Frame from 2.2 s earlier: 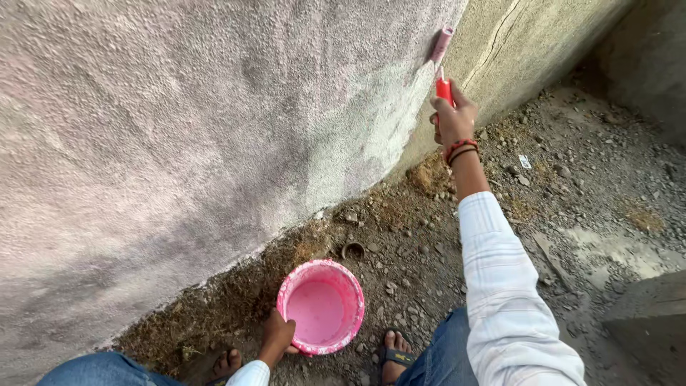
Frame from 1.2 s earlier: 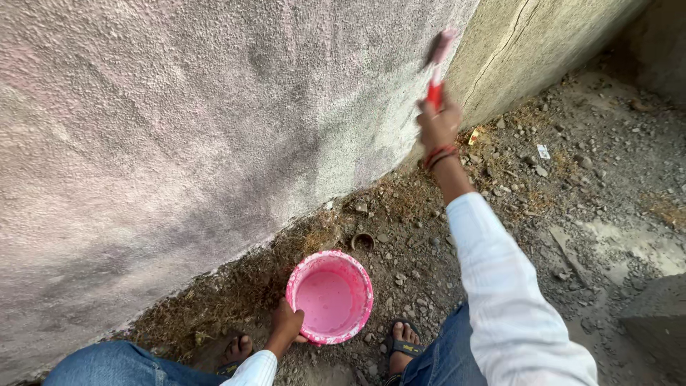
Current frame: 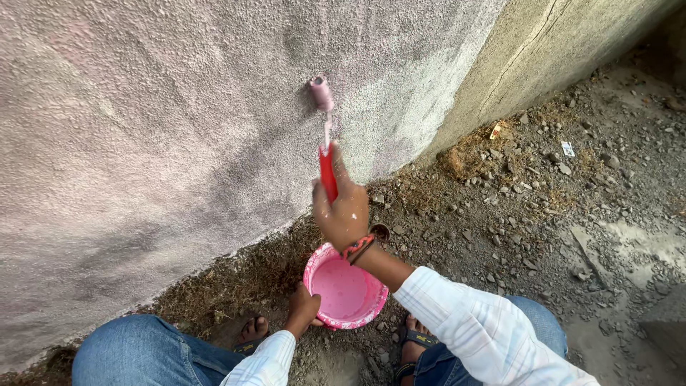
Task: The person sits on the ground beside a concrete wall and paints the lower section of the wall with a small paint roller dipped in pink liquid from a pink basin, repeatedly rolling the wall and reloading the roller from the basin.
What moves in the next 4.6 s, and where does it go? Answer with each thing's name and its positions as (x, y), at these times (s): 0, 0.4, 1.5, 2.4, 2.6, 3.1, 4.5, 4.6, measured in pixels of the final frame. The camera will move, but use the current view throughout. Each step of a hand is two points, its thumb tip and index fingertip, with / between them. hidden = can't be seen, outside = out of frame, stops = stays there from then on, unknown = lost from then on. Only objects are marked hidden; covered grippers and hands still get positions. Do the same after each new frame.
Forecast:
small paint roller with red handle: (326, 142) (340, 124) (459, 90) (370, 240) (355, 292) (341, 300) (384, 179) (391, 146)
right hand: (325, 180)/(344, 140) (335, 163)/(351, 125) (449, 105)/(463, 92) (390, 246)/(378, 237) (365, 294)/(357, 287) (341, 299)/(337, 299) (394, 199)/(397, 182) (393, 170)/(402, 147)

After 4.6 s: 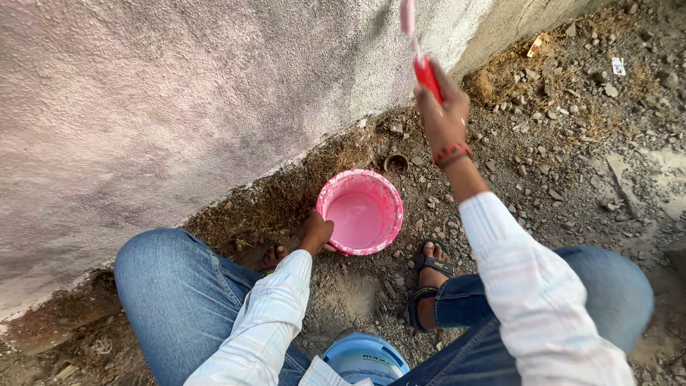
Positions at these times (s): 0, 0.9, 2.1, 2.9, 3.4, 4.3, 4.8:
small paint roller with red handle: (419, 56) (456, 15) (361, 81) (371, 65) (380, 46) (479, 13) (449, 33)
right hand: (419, 84)/(431, 57) (439, 38)/(463, 17) (353, 120)/(359, 109) (359, 109)/(383, 70) (381, 89)/(396, 51) (468, 35)/(485, 16) (436, 68)/(455, 41)

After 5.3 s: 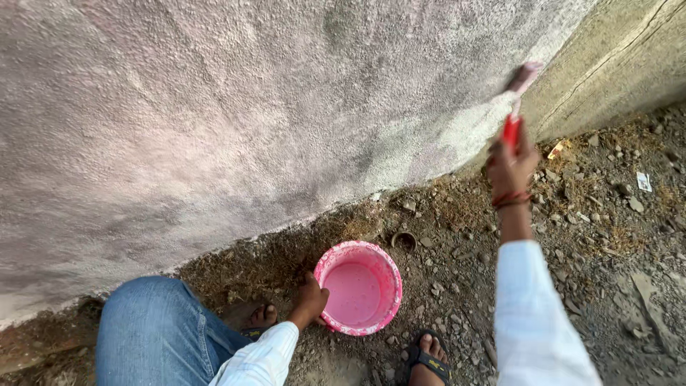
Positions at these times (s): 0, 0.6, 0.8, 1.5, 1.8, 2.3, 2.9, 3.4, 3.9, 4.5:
small paint roller with red handle: (514, 109) (539, 114) (519, 112) (549, 87) (484, 110) (481, 110) (473, 111) (468, 115) (360, 296) (339, 313)
right hand: (496, 136)/(511, 116) (522, 145)/(534, 132) (521, 147)/(536, 125) (546, 102)/(545, 96) (482, 135)/(485, 127) (476, 136)/(481, 124) (474, 139)/(476, 132) (467, 146)/(485, 123) (358, 297)/(369, 285) (332, 312)/(330, 309)

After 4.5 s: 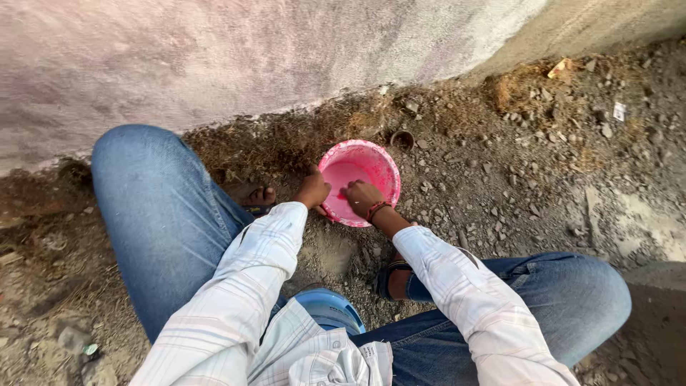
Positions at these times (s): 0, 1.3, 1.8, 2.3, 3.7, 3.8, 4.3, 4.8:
small paint roller with red handle: (343, 194) (377, 185) (443, 76) (387, 61) (456, 56) (434, 62) (437, 69) (385, 91)
right hand: (338, 192)/(335, 190) (379, 190)/(385, 177) (459, 99)/(461, 83) (378, 91)/(395, 77) (438, 73)/(456, 66) (419, 77)/(426, 67) (415, 87)/(429, 77) (376, 112)/(386, 97)

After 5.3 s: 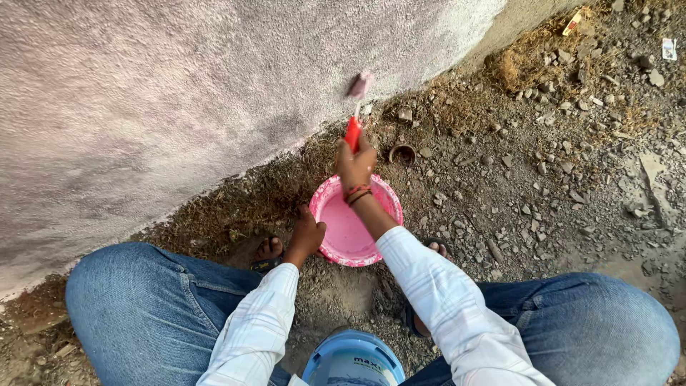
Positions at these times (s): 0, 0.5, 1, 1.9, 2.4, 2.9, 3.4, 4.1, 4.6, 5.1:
small paint roller with red handle: (356, 112) (380, 108) (387, 111) (464, 64) (497, 27) (458, 43) (406, 70) (435, 44) (405, 80) (494, 30)
right hand: (342, 133)/(347, 122) (366, 118)/(363, 119) (374, 116)/(375, 113) (450, 75)/(449, 71) (471, 48)/(506, 20) (443, 68)/(465, 49) (394, 96)/(407, 78) (415, 62)/(430, 48) (394, 101)/(401, 85) (479, 41)/(479, 34)

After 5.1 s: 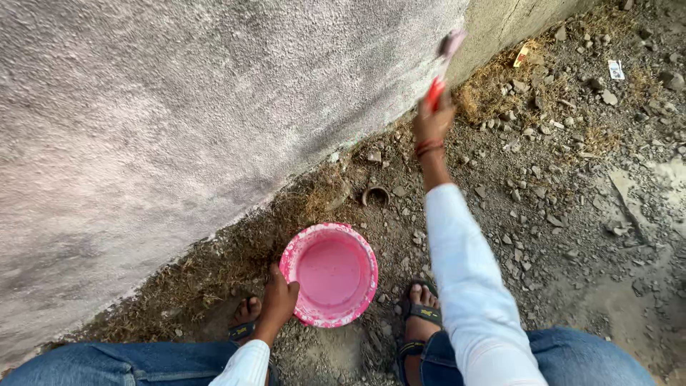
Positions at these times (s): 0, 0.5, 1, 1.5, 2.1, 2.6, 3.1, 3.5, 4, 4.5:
small paint roller with red handle: (441, 74) (440, 83) (404, 116) (399, 129) (338, 256) (349, 268) (339, 261) (365, 272) stops
pink plastic basin: (328, 274) (328, 276) (327, 275) (331, 272) (342, 258) (339, 265) (341, 262) (343, 261) (342, 262) (339, 265)
left hand: (296, 280)/(272, 260) (295, 282)/(271, 262) (296, 280)/(272, 260) (300, 277)/(276, 256) (308, 260)/(287, 243) (310, 267)/(286, 247) (308, 267)/(288, 247) (307, 271)/(287, 247) stops
right hand: (428, 85)/(428, 78) (425, 94)/(427, 87) (398, 124)/(389, 132) (394, 147)/(397, 137) (334, 262)/(360, 246) (342, 269)/(349, 267) (345, 268)/(353, 256) (368, 277)/(375, 260) (370, 271)/(374, 257) (364, 276)/(376, 262)

